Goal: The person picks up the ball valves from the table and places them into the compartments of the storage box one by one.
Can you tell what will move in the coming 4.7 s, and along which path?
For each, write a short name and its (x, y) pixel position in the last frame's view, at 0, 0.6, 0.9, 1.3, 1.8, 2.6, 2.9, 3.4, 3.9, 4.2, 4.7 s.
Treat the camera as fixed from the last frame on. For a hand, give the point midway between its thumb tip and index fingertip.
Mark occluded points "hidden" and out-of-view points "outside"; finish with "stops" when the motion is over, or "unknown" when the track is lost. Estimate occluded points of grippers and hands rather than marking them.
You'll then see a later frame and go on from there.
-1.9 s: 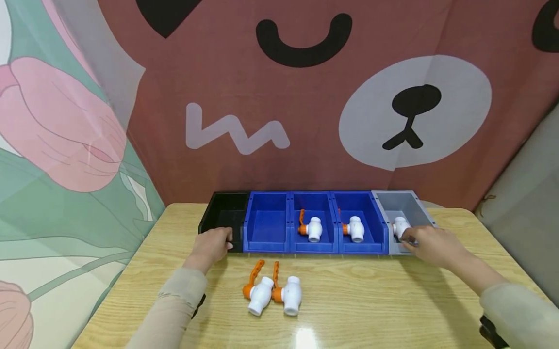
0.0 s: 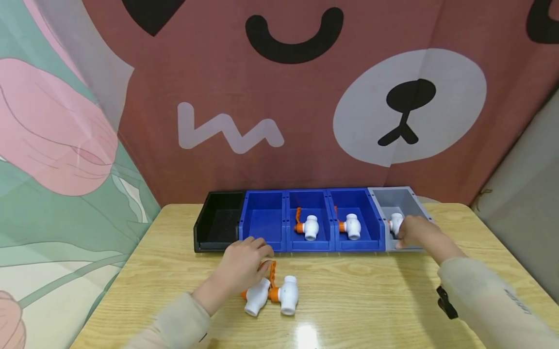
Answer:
white ball valve with orange handle: (286, 294) (286, 294) (287, 296) (287, 296) (286, 297) (283, 286) (278, 272) (269, 254) (265, 236) (263, 227) (263, 223)
left hand: (273, 262) (298, 286) (303, 297) (302, 301) (301, 302) (296, 294) (290, 279) (280, 262) (276, 240) (274, 230) (272, 225)

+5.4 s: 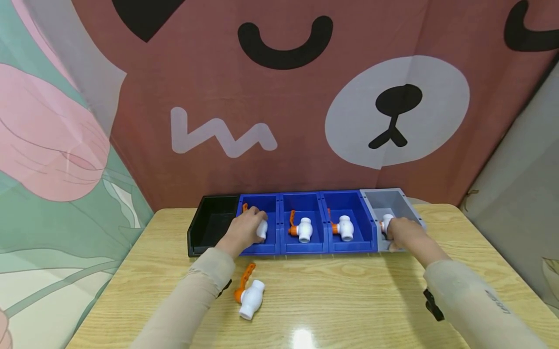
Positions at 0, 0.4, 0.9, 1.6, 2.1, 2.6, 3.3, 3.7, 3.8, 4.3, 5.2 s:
left hand: (267, 231) (268, 232) (269, 232) (270, 233) (270, 230) (266, 226) (266, 243) (273, 261) (273, 267) (269, 290) (262, 306)

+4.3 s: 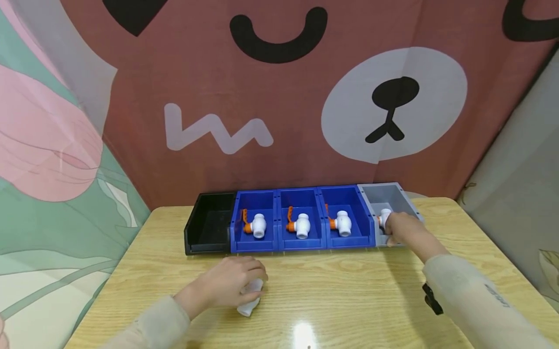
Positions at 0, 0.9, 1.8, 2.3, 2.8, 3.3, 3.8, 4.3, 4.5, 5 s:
white ball valve with orange handle: (248, 296) (247, 296) (238, 299) (224, 299) (210, 282) (207, 252) (202, 238) (206, 225) stops
left hand: (267, 287) (260, 303) (249, 309) (235, 306) (222, 285) (218, 257) (211, 240) (215, 226) stops

